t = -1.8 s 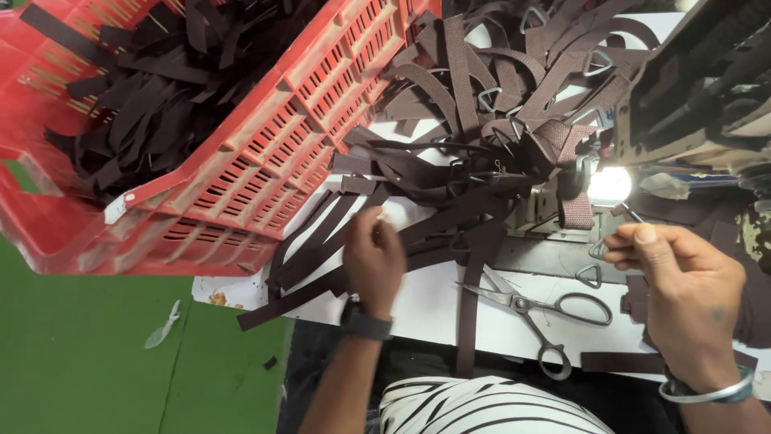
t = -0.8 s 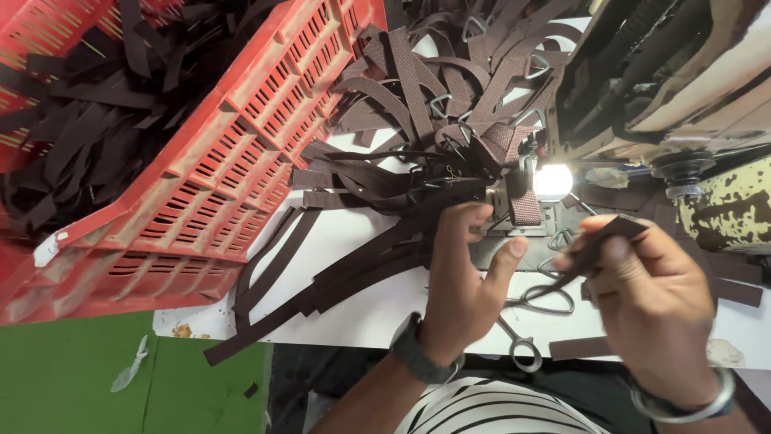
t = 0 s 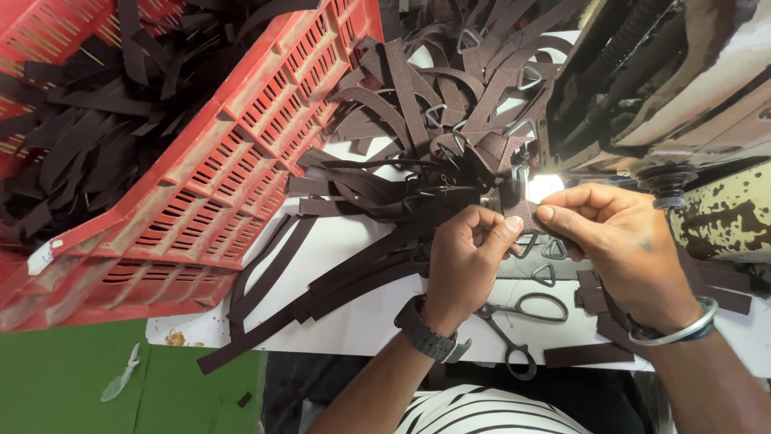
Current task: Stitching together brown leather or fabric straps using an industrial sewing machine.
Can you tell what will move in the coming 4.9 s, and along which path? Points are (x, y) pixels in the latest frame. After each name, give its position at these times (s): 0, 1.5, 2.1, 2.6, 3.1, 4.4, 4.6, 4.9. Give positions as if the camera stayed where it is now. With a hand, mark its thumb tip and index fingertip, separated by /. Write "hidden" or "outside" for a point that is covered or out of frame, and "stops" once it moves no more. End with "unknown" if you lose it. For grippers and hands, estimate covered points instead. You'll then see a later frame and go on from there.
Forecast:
long brown webbing strap: (545, 219) (543, 206) (550, 195) (551, 190) (477, 149) (502, 132) (505, 131) (512, 113)
short brown webbing strap: (520, 219) (502, 198) (504, 189) (505, 185) (511, 182) (510, 208) (512, 204) (493, 159)
triangular metal ring: (525, 245) (514, 217) (515, 206) (519, 203) (534, 184) hidden hidden (510, 134)
left hand: (515, 224)/(512, 237) (489, 195)/(501, 168) (499, 173)/(501, 158) (498, 171)/(519, 140) (505, 194)/(505, 155) (524, 262)/(507, 209) (523, 247)/(509, 196) (507, 249)/(499, 201)
right hand: (549, 218)/(545, 211) (514, 227)/(496, 236) (514, 208)/(500, 222) (515, 211)/(510, 220) (546, 189)/(551, 181) (525, 227)/(513, 232) (522, 215)/(511, 225) (562, 220)/(551, 225)

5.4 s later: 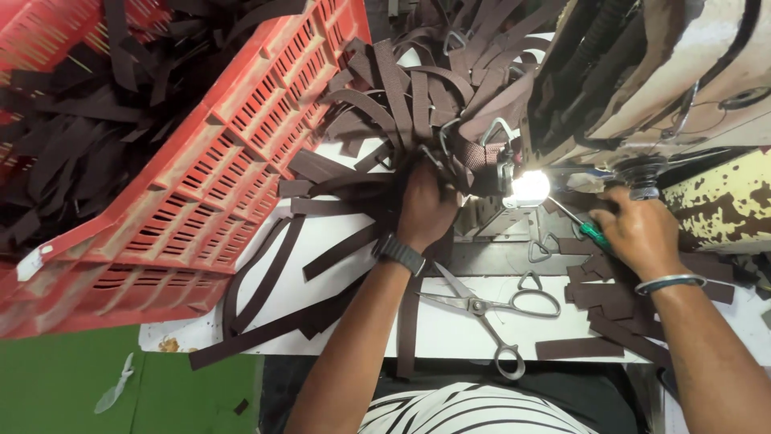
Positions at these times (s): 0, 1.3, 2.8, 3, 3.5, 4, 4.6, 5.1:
short brown webbing strap: hidden (491, 262) (495, 255) (489, 267) (509, 266) (505, 260) (497, 225) (499, 219)
triangular metal ring: (538, 252) (530, 250) (523, 275) (513, 278) hidden hidden (503, 259) (505, 255)
left hand: (454, 188)/(456, 164) (485, 268)/(500, 239) (464, 244)/(456, 226) (483, 241)/(486, 228) (512, 262)/(512, 235) (498, 252)/(507, 235) (486, 210)/(475, 187) (487, 204)/(479, 184)
right hand: (596, 213)/(607, 198) (547, 250)/(535, 238) (542, 280)/(529, 264) (533, 296)/(518, 279) (521, 269)/(517, 262) (519, 259)/(520, 251) (503, 228)/(500, 245) (508, 223)/(503, 238)

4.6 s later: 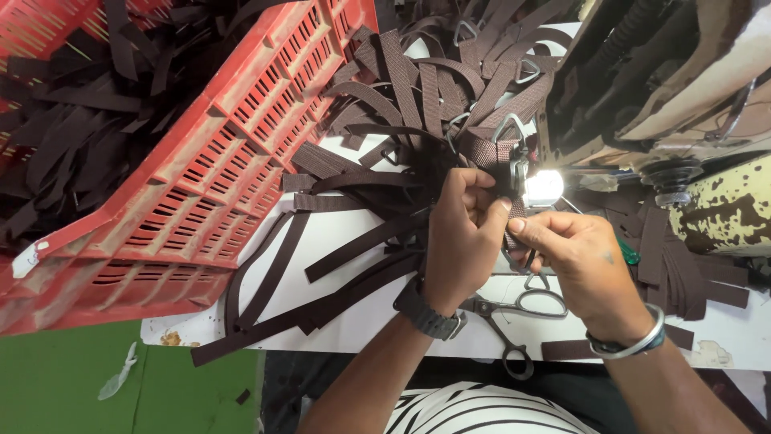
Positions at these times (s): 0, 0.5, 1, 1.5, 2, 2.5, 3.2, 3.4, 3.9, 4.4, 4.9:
long brown webbing strap: (260, 330) (260, 330) (260, 330) (271, 325) (348, 291) (591, 272) (588, 270) (588, 269) (587, 264) (544, 223) (544, 210)
short brown webbing strap: (516, 223) (517, 217) (518, 212) (518, 212) (518, 212) (518, 212) (518, 217) (519, 217) (520, 214) (512, 209) (507, 197)
triangular metal ring: (519, 259) (521, 255) (517, 233) (517, 233) (517, 233) (519, 236) (523, 241) (523, 241) (525, 239) (520, 240) (516, 219)
left hand: (503, 207)/(492, 183) (504, 202)/(496, 180) (434, 220)/(441, 210) (302, 316)/(296, 304) (355, 290)/(361, 264) (517, 238)/(496, 209) (517, 221)/(514, 235) (519, 220)/(511, 235) (520, 217)/(515, 232) (511, 212)/(516, 205) (503, 191)/(504, 170)
right hand: (520, 226)/(515, 244) (524, 221)/(519, 237) (542, 220)/(525, 223) (566, 250)/(553, 249) (516, 293)/(494, 250) (619, 228)/(600, 211) (559, 216)/(551, 203) (555, 218)/(547, 204) (552, 217)/(543, 206) (532, 261)/(517, 263) (514, 230)/(500, 246)

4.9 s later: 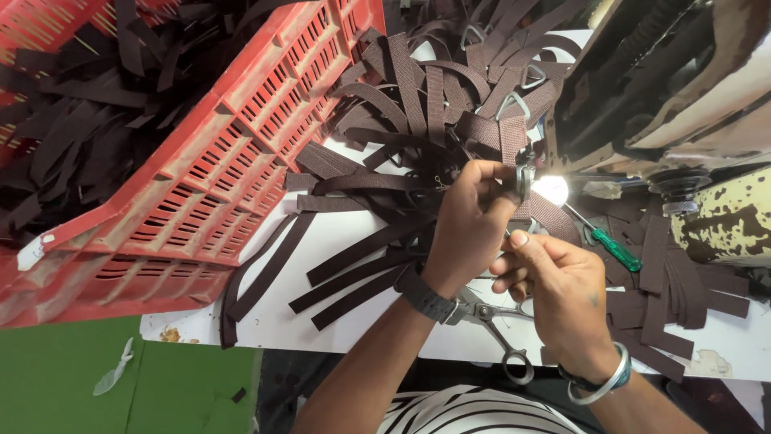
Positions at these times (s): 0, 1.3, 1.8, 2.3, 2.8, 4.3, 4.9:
long brown webbing strap: (554, 219) (561, 197) (512, 128) (528, 121) (518, 125) (528, 124) (521, 124)
short brown webbing strap: (516, 205) (514, 195) (520, 189) (518, 183) (519, 219) (529, 220) (522, 216)
triangular metal ring: (523, 227) (524, 207) (549, 188) (547, 190) hidden hidden hidden
left hand: (512, 199)/(513, 177) (514, 173)/(539, 139) (513, 209)/(517, 177) (500, 176)/(496, 148) (522, 274)/(510, 219) stops
right hand: (521, 238)/(506, 253) (520, 208)/(505, 221) (556, 202)/(559, 187) (559, 192)/(564, 194) (533, 233)/(521, 235) unknown

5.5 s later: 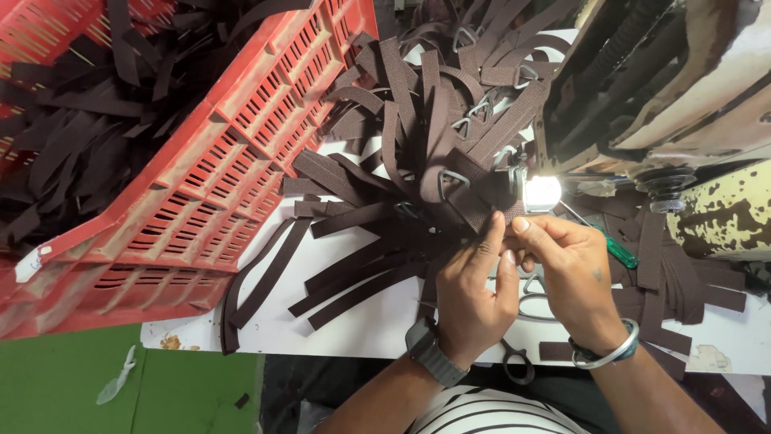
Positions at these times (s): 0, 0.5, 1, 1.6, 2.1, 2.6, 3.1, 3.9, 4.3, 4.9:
long brown webbing strap: (506, 127) (520, 110) stops
short brown webbing strap: (512, 212) (505, 158) stops
short brown webbing strap: hidden hidden hidden (503, 259) (516, 280) (506, 262) (506, 272) (513, 275) (517, 277) (525, 282)
triangular metal ring: (561, 247) (561, 247) (561, 247) (561, 247) (561, 240) (545, 251) (533, 262) (541, 266) (546, 273) (549, 283)
left hand: (507, 257)/(502, 212) (493, 257)/(492, 228) (461, 210)/(461, 212) (504, 273)/(505, 254) (504, 288)/(508, 265) (488, 273)/(506, 252) (487, 275)/(513, 259) (497, 278)/(525, 258) (498, 278)/(526, 264) (520, 285)/(534, 276)
right hand: (521, 224)/(506, 230) (586, 223)/(577, 221) (614, 221)/(624, 208) (570, 261)/(566, 244) (564, 265)/(562, 242) (564, 245)/(552, 238) (543, 251)/(527, 252) (548, 256)/(532, 256) (549, 258)/(533, 259) (557, 268)/(541, 265)

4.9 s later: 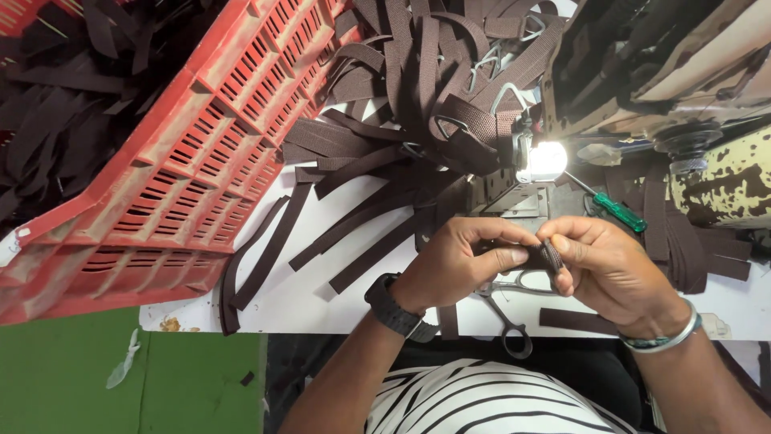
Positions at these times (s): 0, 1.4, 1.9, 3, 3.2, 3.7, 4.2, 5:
short brown webbing strap: (525, 256) (517, 242) (524, 237) (519, 197) (517, 194) (516, 191) stops
triangular metal ring: (551, 256) (514, 239) (526, 264) (521, 239) (520, 233) (518, 223) (517, 209) (517, 209)
long brown webbing strap: (272, 245) (272, 245) (272, 245) (272, 245) (272, 245) (272, 245) (272, 245) (257, 186)
left hand: (520, 259)/(535, 249) (487, 208)/(482, 186) (504, 223)/(509, 187) (508, 184)/(499, 156) (506, 176)/(502, 147) (507, 164)/(502, 139) (306, 228)/(290, 213) (262, 228)/(256, 217)
right hand: (559, 240)/(542, 237) (551, 291)/(529, 250) (540, 247)/(537, 248) (532, 211)/(517, 215) (529, 204)/(515, 210) (527, 193)/(515, 204) (580, 212)/(565, 213) (561, 229)/(548, 228)

